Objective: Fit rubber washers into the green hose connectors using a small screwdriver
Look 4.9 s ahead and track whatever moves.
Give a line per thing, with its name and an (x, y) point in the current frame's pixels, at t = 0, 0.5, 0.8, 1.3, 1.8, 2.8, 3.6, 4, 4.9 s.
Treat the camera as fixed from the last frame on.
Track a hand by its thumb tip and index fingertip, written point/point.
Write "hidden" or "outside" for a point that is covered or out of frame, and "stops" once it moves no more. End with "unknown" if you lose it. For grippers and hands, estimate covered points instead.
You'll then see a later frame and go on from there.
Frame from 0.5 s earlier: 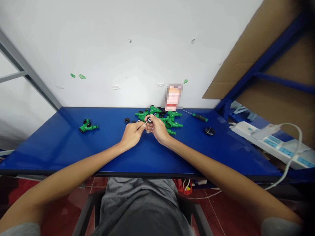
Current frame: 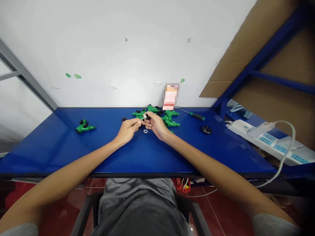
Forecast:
small thin metal screwdriver: (139, 121) (133, 116) (133, 118) (131, 114) hidden hidden (126, 107) (127, 111) (117, 104)
black round connector cap: (148, 117) hidden hidden hidden (144, 122) (139, 118) hidden hidden hidden
white rubber washer: (145, 116) (137, 115) (136, 117) (136, 121) hidden hidden hidden hidden hidden
left hand: (142, 121)/(144, 126) (135, 116)/(136, 119) (134, 118)/(136, 119) (129, 116)/(132, 112) (143, 126)/(145, 117) (139, 122)/(140, 116) (130, 112)/(130, 110) (125, 118)/(128, 117) (119, 110)/(120, 108)
right hand: (145, 111)/(145, 116) (142, 118)/(143, 121) (141, 120)/(142, 123) (142, 121)/(144, 121) (140, 122)/(141, 118) (141, 120)/(140, 116) (149, 121)/(145, 122) (148, 123)/(144, 123) (150, 120)/(148, 122)

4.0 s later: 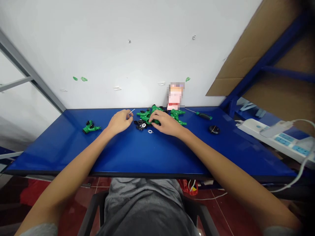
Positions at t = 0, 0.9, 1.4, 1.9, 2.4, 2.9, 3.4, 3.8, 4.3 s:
small thin metal screwdriver: (131, 111) (122, 105) hidden hidden hidden hidden hidden hidden hidden
green Y-shaped hose connector: (91, 128) (91, 128) (94, 126) (130, 108) (128, 111) (140, 107) (151, 113) (148, 114) (151, 112)
black round connector cap: hidden hidden (174, 104) (168, 107) hidden hidden hidden hidden hidden
black round connector cap: (84, 131) (84, 131) (104, 119) (124, 107) (121, 110) (133, 107) (142, 115) (138, 116) (142, 114)
left hand: (130, 118)/(133, 117) (124, 111)/(124, 109) (97, 129)/(88, 132) (127, 112)/(123, 112) (126, 113)/(122, 115) (137, 112)/(137, 105) (143, 118)/(143, 114) (140, 117)/(141, 116) (140, 112)/(141, 112)
right hand: (153, 123)/(149, 123) (154, 120)/(152, 122) (172, 105)/(168, 106) (167, 109)/(163, 109) (158, 112)/(157, 110) (150, 110)/(146, 111) (147, 119)/(147, 116) (141, 119)/(144, 120) (143, 115)/(146, 113)

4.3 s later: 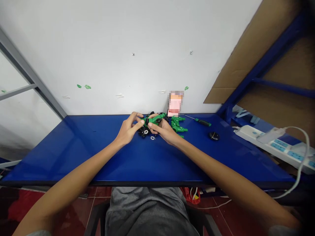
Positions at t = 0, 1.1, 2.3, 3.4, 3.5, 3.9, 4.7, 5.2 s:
small thin metal screwdriver: hidden hidden (134, 118) (130, 115) (135, 113) (149, 123) stops
black round connector cap: (146, 122) (140, 130) (143, 125) (127, 133) stops
left hand: (143, 120)/(144, 120) (147, 130)/(145, 129) (146, 129)/(141, 124) (134, 120)/(130, 124) (134, 117)/(136, 123) (144, 125)/(147, 123) (146, 126)/(146, 128) (146, 125)/(144, 130)
right hand: (147, 123)/(149, 121) (152, 121)/(155, 127) (163, 128)/(156, 118) (158, 112)/(153, 119) (158, 113)/(152, 121) (159, 115)/(160, 126) (156, 118)/(159, 129) (160, 113)/(162, 131)

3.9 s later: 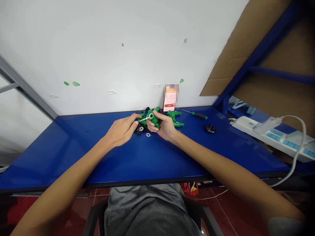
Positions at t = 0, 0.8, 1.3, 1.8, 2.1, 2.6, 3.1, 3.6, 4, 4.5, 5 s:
left hand: (138, 121)/(141, 119) (140, 123)/(141, 125) (139, 122)/(138, 128) (142, 122)/(141, 127) (141, 123)/(141, 129) (144, 121)/(142, 129) (141, 122)/(142, 130) (143, 121)/(142, 130) (145, 121)/(143, 131) (145, 121)/(142, 131) (143, 122)/(142, 131)
right hand: (152, 110)/(154, 122) (149, 114)/(154, 125) (153, 108)/(156, 127) (152, 109)/(155, 126) (151, 110)/(157, 129) (154, 107)/(156, 128) (153, 108)/(156, 126) (151, 110)/(153, 124) (153, 109)/(156, 127) (152, 111)/(153, 123) (150, 111)/(153, 124)

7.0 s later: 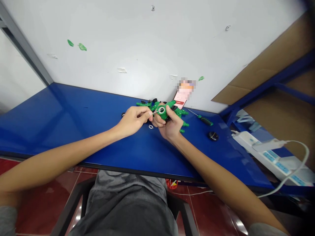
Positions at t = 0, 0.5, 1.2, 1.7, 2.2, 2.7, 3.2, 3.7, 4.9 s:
small thin metal screwdriver: (155, 113) (155, 113) (157, 112) (156, 113) (155, 115) (155, 116) (155, 113) (143, 107) (141, 94)
green Y-shaped hose connector: (164, 111) (164, 112) (167, 110) (164, 111) (161, 113) (160, 115) (163, 114) (170, 105) hidden
black round connector cap: (123, 115) (123, 115) (123, 115) (123, 115) (123, 115) (123, 115) (123, 115) hidden (141, 103)
white rubber washer: (161, 110) (162, 111) (164, 110) (162, 111) (159, 113) (158, 114) (161, 111) (151, 103) hidden
white rubber washer: hidden hidden hidden hidden hidden (124, 115) (124, 115) hidden (140, 104)
left hand: (158, 112)/(150, 122) (161, 112)/(151, 121) (159, 112)/(150, 123) (159, 113)/(151, 123) (158, 115)/(153, 124) (159, 115)/(149, 126) (162, 114)/(152, 125) (144, 111)/(148, 110) (143, 108)/(143, 101)
right hand: (165, 102)/(163, 116) (167, 101)/(164, 119) (169, 101)/(164, 116) (170, 101)/(163, 115) (165, 104)/(157, 120) (167, 104)/(158, 125) (169, 104)/(160, 127) (165, 99)/(169, 110) (151, 108)/(149, 106)

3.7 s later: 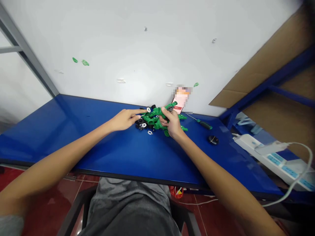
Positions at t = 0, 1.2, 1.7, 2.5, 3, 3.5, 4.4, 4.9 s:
small thin metal screwdriver: (142, 113) (139, 102) (145, 109) (145, 116) (144, 116) stops
black round connector cap: hidden (138, 111) (153, 113) (150, 115) stops
white rubber washer: hidden (138, 111) (153, 113) (150, 115) stops
left hand: (142, 118)/(146, 117) (141, 115)/(141, 108) (141, 111)/(144, 117) (139, 117)/(139, 122) (138, 117)/(137, 124) (138, 119)/(137, 124) (138, 121)/(139, 125) (139, 121)/(141, 126)
right hand: (161, 106)/(166, 116) (148, 115)/(147, 113) (150, 116)/(148, 112) (147, 119)/(145, 110) (152, 115)/(144, 115) (152, 113)/(144, 116) stops

